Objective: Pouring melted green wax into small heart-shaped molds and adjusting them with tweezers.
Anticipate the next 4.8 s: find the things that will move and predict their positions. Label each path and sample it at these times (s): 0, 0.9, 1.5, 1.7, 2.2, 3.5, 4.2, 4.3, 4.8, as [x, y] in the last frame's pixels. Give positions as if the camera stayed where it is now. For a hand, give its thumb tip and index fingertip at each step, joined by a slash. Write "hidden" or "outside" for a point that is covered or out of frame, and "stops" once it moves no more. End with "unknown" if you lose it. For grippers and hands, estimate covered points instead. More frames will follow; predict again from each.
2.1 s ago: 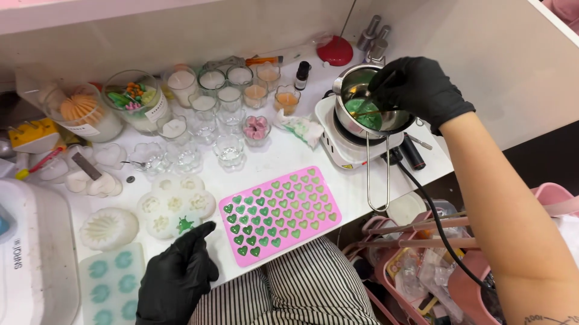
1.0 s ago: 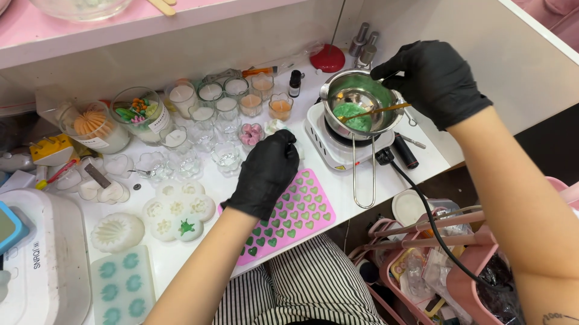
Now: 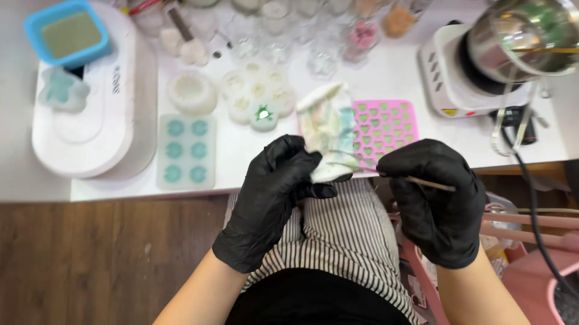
stained white tissue: [327, 131] [266, 156] [269, 153] [268, 153] [269, 152] [269, 151] [282, 151] [285, 152] [258, 146]
curved metal tweezers: [398, 175] [371, 168] [341, 128] [339, 129] [340, 130] [339, 130] [338, 189] [329, 202] [334, 186]
left hand: [311, 160]/[312, 151] [253, 181]/[247, 172] [254, 175]/[247, 166] [254, 174]/[249, 166] [253, 172]/[250, 164] [254, 172]/[250, 167] [266, 176]/[271, 171] [265, 178]/[268, 173] [237, 167]/[240, 162]
right hand: [396, 178]/[403, 162] [340, 159]/[344, 150] [326, 132]/[332, 127] [325, 132]/[330, 129] [323, 136]/[328, 129] [324, 139]/[328, 129] [316, 180]/[310, 168] [316, 190]/[304, 176] [316, 175]/[308, 162]

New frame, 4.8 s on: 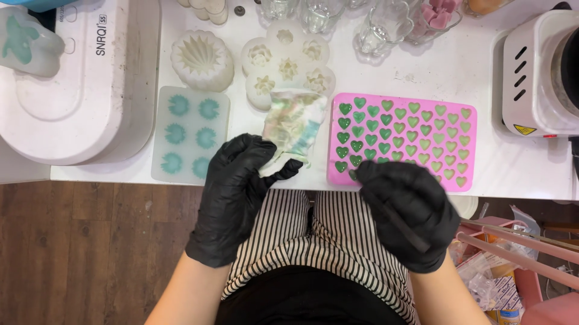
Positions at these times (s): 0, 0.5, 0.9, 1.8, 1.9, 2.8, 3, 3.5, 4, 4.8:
stained white tissue: [294, 128] [295, 130] [305, 140] [306, 141] stops
curved metal tweezers: [391, 214] [393, 113] [386, 110] [385, 113] [385, 113] [411, 120] [413, 126] [413, 130] [399, 142] [408, 136]
left hand: [262, 152]/[266, 145] [270, 149]/[277, 141] [276, 134]/[316, 116] [278, 135]/[319, 117] [278, 134]/[319, 118] [279, 136]/[321, 123] [279, 137]/[321, 121] [279, 137]/[319, 117] [282, 143]/[320, 119] [282, 143]/[321, 119]
right hand: [366, 186]/[364, 173] [377, 116]/[388, 106] [370, 122]/[374, 105] [370, 122]/[375, 108] [369, 122]/[374, 109] [395, 115]/[403, 113] [393, 120]/[402, 122] [392, 138]/[398, 128] [387, 135]/[389, 130] [391, 128]/[394, 127]

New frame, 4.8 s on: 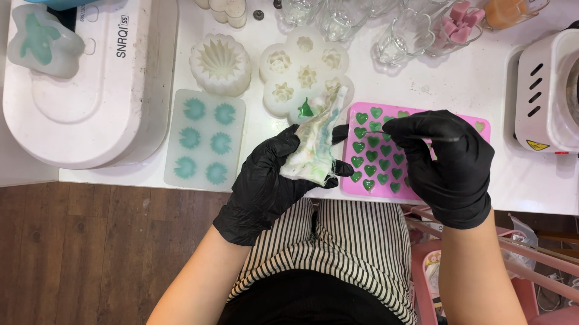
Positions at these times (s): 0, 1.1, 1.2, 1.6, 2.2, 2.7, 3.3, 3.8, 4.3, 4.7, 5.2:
stained white tissue: [316, 140] [313, 142] [316, 140] [308, 150] [298, 139] [281, 132] [282, 133] [287, 134] [291, 136] [285, 135] [282, 134]
curved metal tweezers: [416, 136] [422, 97] [473, 96] [334, 216] [417, 200] [417, 190] [421, 172] [357, 167] [362, 164] [377, 163] [421, 183]
left hand: [290, 139]/[328, 117] [290, 140]/[325, 114] [301, 171]/[296, 149] [274, 162]/[281, 156] [263, 144]/[288, 139] [252, 130]/[280, 120] [251, 132]/[285, 121] [254, 134]/[284, 128] [257, 134]/[295, 123] [253, 133]/[284, 126] [253, 132]/[286, 122]
right hand: [399, 128]/[403, 127] [403, 116]/[409, 108] [422, 119]/[433, 102] [335, 208]/[311, 183] [395, 190]/[403, 190] [392, 175]/[399, 173] [396, 170]/[413, 161] [345, 164]/[356, 154] [349, 160]/[363, 157] [361, 159]/[370, 154] [398, 174]/[419, 171]

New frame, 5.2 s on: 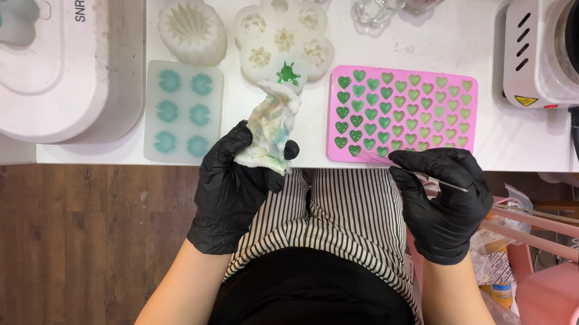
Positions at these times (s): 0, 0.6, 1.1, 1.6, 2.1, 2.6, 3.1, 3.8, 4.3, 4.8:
stained white tissue: [270, 129] [272, 133] [274, 132] [274, 135] [276, 137] [277, 136] [277, 137] [316, 125] [314, 122] [312, 121]
curved metal tweezers: [416, 173] [390, 179] [386, 183] [379, 186] [389, 190] [383, 188] [430, 199] [402, 118] [396, 120] [403, 121]
left hand: [239, 128]/[273, 116] [240, 131]/[276, 121] [240, 133]/[278, 121] [240, 134]/[275, 125] [243, 135]/[278, 126] [246, 135]/[279, 126] [244, 133]/[281, 123] [292, 126]/[321, 109] [291, 121]/[324, 106] [289, 121]/[322, 105]
right hand: [392, 164]/[413, 160] [401, 173]/[378, 167] [394, 191]/[376, 171] [392, 195]/[365, 190] [397, 191]/[376, 178] [395, 194]/[372, 184] [406, 188]/[404, 179] [383, 114]/[401, 105] [381, 115]/[390, 107] [384, 113]/[397, 106]

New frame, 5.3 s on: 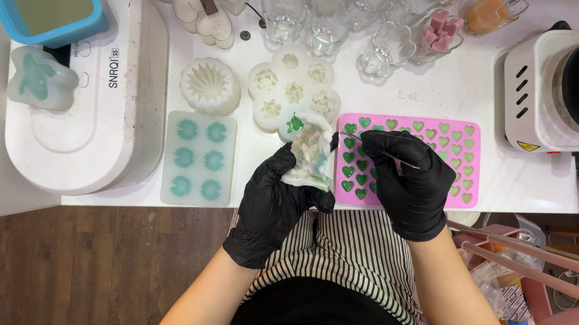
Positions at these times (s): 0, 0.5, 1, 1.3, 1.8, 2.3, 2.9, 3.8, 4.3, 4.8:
curved metal tweezers: [382, 152] [389, 153] [401, 160] [392, 151] [404, 142] [406, 142] [407, 147] [401, 147] [402, 145] [410, 141]
right hand: [369, 146]/[376, 138] [377, 142]/[384, 139] [385, 153]/[396, 146] [377, 157]/[384, 139] [389, 151]/[394, 135] [386, 148]/[398, 136] [389, 150]/[398, 139] [379, 152]/[390, 140] [383, 152]/[397, 139] [389, 146]/[398, 135]

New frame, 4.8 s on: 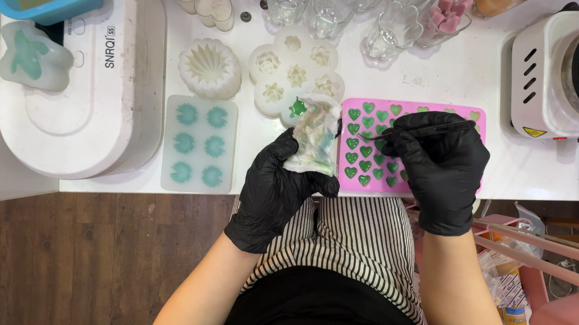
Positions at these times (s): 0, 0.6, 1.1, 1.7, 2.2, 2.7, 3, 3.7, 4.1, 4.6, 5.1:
stained white tissue: [314, 135] [316, 139] [332, 135] [401, 129] [470, 56] outside [569, 6] stops
curved metal tweezers: [421, 132] [428, 140] [489, 272] outside outside outside stops
left hand: [289, 141]/[320, 122] [289, 151]/[317, 134] [306, 169]/[318, 152] [393, 200]/[394, 152] [477, 116]/[479, 66] outside outside outside outside outside outside
right hand: [397, 137]/[407, 126] [406, 144]/[411, 130] [398, 197]/[416, 181] [451, 222]/[484, 217] [530, 241]/[568, 242] [576, 216]/outside [550, 187]/outside outside outside outside outside

